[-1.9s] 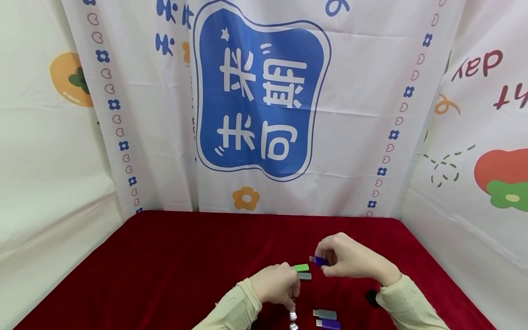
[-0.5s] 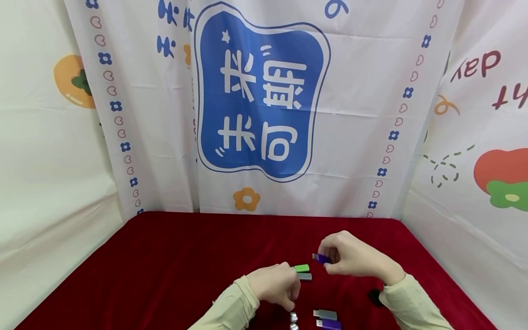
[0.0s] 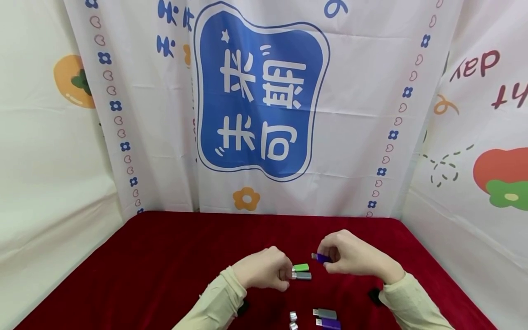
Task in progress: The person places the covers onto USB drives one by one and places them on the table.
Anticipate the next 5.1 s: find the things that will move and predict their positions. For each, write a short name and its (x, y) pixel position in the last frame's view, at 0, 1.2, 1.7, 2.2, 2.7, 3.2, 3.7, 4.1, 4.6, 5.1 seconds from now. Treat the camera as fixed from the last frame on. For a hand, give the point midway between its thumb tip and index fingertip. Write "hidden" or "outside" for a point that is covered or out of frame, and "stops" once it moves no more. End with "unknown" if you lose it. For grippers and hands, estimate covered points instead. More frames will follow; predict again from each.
purple USB drive: (322, 258) (321, 258) (320, 260) (319, 261) (316, 263) stops
clear USB cap: hidden (294, 253) (299, 258) (301, 261) stops
left hand: (281, 284) (289, 254) (293, 260) (294, 263) (296, 264) (296, 266) (297, 268) (296, 268) (298, 270) (296, 265)
right hand: (315, 262) (312, 262) (312, 263) (311, 265) (309, 267) (308, 268) stops

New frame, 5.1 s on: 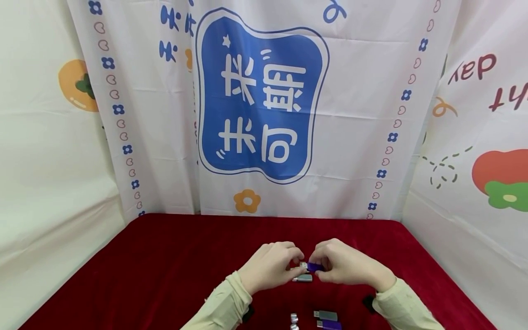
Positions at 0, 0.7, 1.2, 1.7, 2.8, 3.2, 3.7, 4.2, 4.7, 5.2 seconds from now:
purple USB drive: (314, 267) (312, 262) (312, 262) (311, 261) (307, 263) (307, 262) (304, 265) (306, 268) (303, 280) (302, 284)
clear USB cap: (304, 266) (303, 262) (303, 261) (302, 261) (299, 262) (299, 262) (296, 264) (297, 267) (295, 279) (294, 284)
left hand: (297, 266) (295, 265) (295, 265) (295, 265) (291, 267) (292, 266) (289, 268) (287, 269) (285, 263) (286, 263)
right hand: (305, 271) (303, 265) (302, 263) (302, 264) (298, 264) (298, 262) (296, 268) (299, 272) (299, 282) (299, 288)

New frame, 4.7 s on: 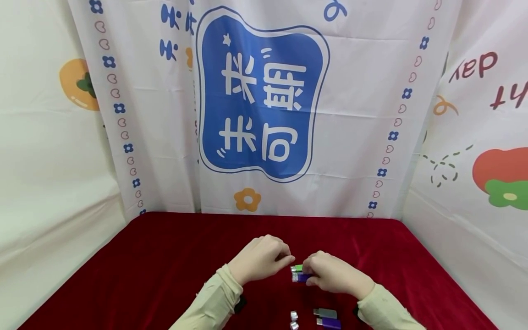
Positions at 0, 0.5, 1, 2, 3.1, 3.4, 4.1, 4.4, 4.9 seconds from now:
gray USB drive: (326, 313) (326, 313) (326, 313) (325, 313) (324, 290) (319, 263) stops
left hand: (285, 261) (286, 261) (285, 264) (282, 274) (282, 277) (283, 280) (290, 305) (289, 311) (288, 312)
right hand: (299, 280) (299, 286) (303, 283) (321, 310) (319, 293) (316, 270) (315, 266) stops

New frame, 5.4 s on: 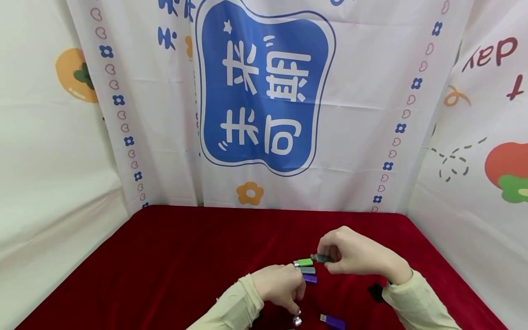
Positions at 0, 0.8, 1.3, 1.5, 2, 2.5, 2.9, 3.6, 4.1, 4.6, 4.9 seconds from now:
clear USB cap: (298, 312) (298, 309) hidden hidden hidden hidden hidden hidden hidden (298, 266) (299, 257)
left hand: (291, 307) (290, 312) (291, 312) (291, 312) (291, 313) (292, 313) (291, 312) (291, 299) (291, 288) (292, 268) (294, 258)

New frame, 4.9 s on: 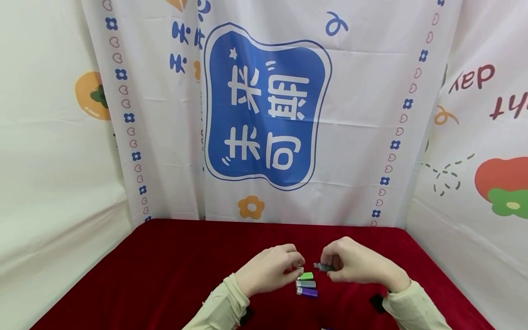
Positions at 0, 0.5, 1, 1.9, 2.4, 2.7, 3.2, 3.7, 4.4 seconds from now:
gray USB drive: (325, 267) (324, 268) (321, 267) (315, 271) (315, 271) (316, 271) (316, 270) (313, 269) (311, 273)
right hand: (319, 272) (318, 273) (316, 273) (309, 275) (309, 275) (309, 275) (308, 273) (305, 272) (304, 277)

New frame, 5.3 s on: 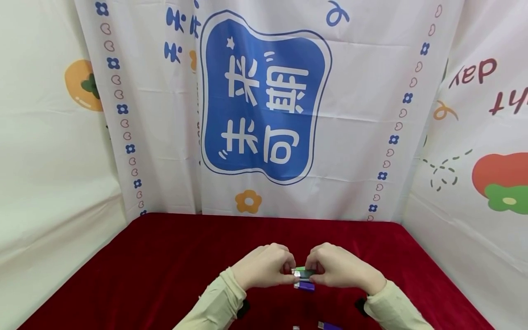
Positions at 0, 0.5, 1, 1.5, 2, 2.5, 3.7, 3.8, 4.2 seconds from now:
gray USB drive: (305, 274) (303, 290) stops
clear USB cap: (297, 274) (296, 290) stops
right hand: (301, 278) (302, 291) (300, 293) (302, 291) (319, 302) (327, 317) (326, 329) outside (324, 325)

